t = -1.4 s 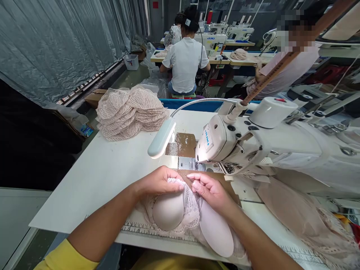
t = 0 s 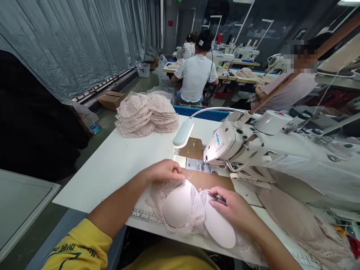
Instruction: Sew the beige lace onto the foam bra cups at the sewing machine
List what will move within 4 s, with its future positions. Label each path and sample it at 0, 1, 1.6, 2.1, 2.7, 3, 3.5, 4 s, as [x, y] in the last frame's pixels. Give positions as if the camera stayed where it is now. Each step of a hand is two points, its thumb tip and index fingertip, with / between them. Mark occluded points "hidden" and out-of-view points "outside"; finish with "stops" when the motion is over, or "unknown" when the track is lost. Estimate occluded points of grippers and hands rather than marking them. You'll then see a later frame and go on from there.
joined pair of lace bra cups: [198, 212] [136, 119] [145, 109] [147, 106] stops
black thread snips: [218, 199] [169, 131] [215, 168] [257, 201] [273, 219] [274, 227] [289, 227] [198, 214]
foam bra cup with beige lace: hidden hidden hidden hidden [284, 209] [267, 223] [203, 267] [167, 248]
foam bra cup with beige lace: hidden hidden hidden hidden hidden hidden [225, 243] [167, 190]
left hand: [185, 176]/[180, 178] [106, 136]/[114, 137] [143, 118]/[139, 102] [146, 175]/[151, 164] [289, 244]/[277, 229] [302, 226]/[278, 222] [210, 235]/[207, 234] [188, 244]/[184, 230]
right hand: [213, 199]/[212, 199] [155, 131]/[151, 130] [167, 133]/[160, 124] [264, 205]/[258, 197] [289, 230]/[280, 226] [297, 238]/[276, 221] [308, 236]/[291, 217] [210, 236]/[194, 221]

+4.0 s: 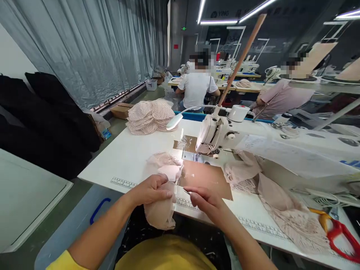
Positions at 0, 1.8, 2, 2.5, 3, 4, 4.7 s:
black thread snips: [190, 193] [236, 196] [243, 200] stops
foam bra cup with beige lace: [161, 205] [208, 216] [194, 232] [190, 241] [191, 221] [182, 208] [187, 220]
foam bra cup with beige lace: [163, 167] [123, 168] stops
left hand: [174, 193]/[174, 193] [181, 205]/[182, 210] [179, 257]/[197, 233] [182, 229]/[197, 204] [186, 218]/[190, 220] [180, 192]/[184, 195] [188, 215]/[190, 209]
right hand: [192, 193]/[183, 190] [234, 211]/[237, 215] [194, 226]/[200, 230] [190, 247]/[190, 242] [198, 216]/[191, 201] [199, 228]/[191, 233] [200, 207]/[199, 212]

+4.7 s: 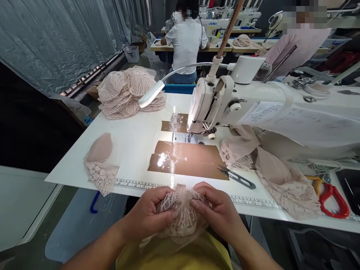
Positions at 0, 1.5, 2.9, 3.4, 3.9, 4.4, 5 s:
foam bra cup with beige lace: [179, 214] [164, 211] [172, 166] [171, 137] [174, 149] [174, 140] [174, 136]
left hand: [179, 212]/[181, 203] [164, 219]/[167, 183] [172, 155]/[165, 163] [196, 148]/[190, 153] [187, 149]/[193, 147] [188, 144]/[192, 145] [185, 141]/[191, 139]
right hand: [192, 201]/[192, 205] [174, 209]/[183, 210] [187, 160]/[186, 164] [200, 149]/[192, 150] [198, 155]/[188, 152] [199, 151]/[189, 145] [199, 152]/[188, 145]

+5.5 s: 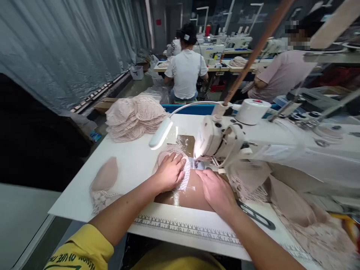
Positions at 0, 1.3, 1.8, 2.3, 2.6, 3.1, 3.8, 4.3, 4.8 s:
foam bra cup with beige lace: [173, 167] [147, 176] [120, 178] stops
foam bra cup with beige lace: [105, 184] [222, 235] [173, 222] [192, 236] outside [188, 244] [186, 236] [188, 224] [188, 227]
left hand: [185, 173]/[188, 162] [152, 193]/[152, 179] [173, 256]/[186, 227] outside/[187, 220] [170, 269]/[177, 215] outside [177, 232]/[171, 248] [164, 224]/[178, 207] [177, 240]/[175, 234]
right hand: [206, 179]/[196, 171] [244, 233]/[234, 215] [192, 258]/[193, 263] [191, 244]/[189, 238] [201, 269]/[190, 257] [202, 232]/[198, 203] [199, 236]/[198, 240] [205, 233]/[202, 236] [207, 230]/[202, 221]

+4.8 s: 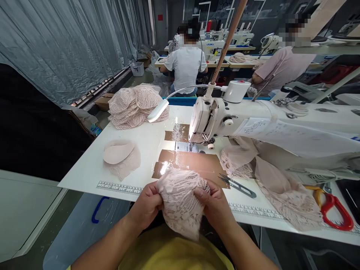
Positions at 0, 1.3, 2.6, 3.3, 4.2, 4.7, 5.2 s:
foam bra cup with beige lace: [182, 200] [179, 199] [178, 200] [183, 190] [174, 150] [175, 154] [175, 148]
left hand: [170, 198]/[169, 195] [159, 171]/[175, 172] [178, 185]/[179, 187] [183, 176]/[182, 181] unknown
right hand: [195, 189]/[192, 185] [193, 198]/[190, 196] [182, 182]/[190, 191] [186, 173]/[188, 179] [201, 158]/[193, 160] [200, 161]/[191, 157] [202, 161]/[189, 152]

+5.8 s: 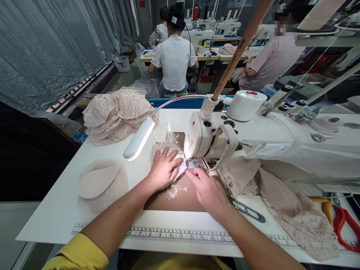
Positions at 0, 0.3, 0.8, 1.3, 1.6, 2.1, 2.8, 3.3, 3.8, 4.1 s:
foam bra cup with beige lace: [168, 161] [173, 188] [167, 202] [169, 202] [176, 205] [179, 204] [173, 192] [170, 185] [167, 184] [165, 182]
left hand: [175, 167]/[182, 161] [167, 193]/[179, 197] [174, 182]/[170, 178] [157, 160]/[151, 159] [179, 194]/[182, 186] [180, 192]/[187, 176] [173, 185]/[187, 170] [175, 185]/[184, 180] [177, 184]/[176, 188] [179, 191]/[181, 192]
right hand: [200, 182]/[187, 172] [194, 187]/[184, 183] [191, 190]/[183, 189] [193, 191]/[185, 192] [197, 192]/[191, 196] [200, 185]/[191, 183] [198, 182]/[189, 176] [203, 182]/[191, 177] [199, 189]/[188, 188] [200, 203]/[189, 199]

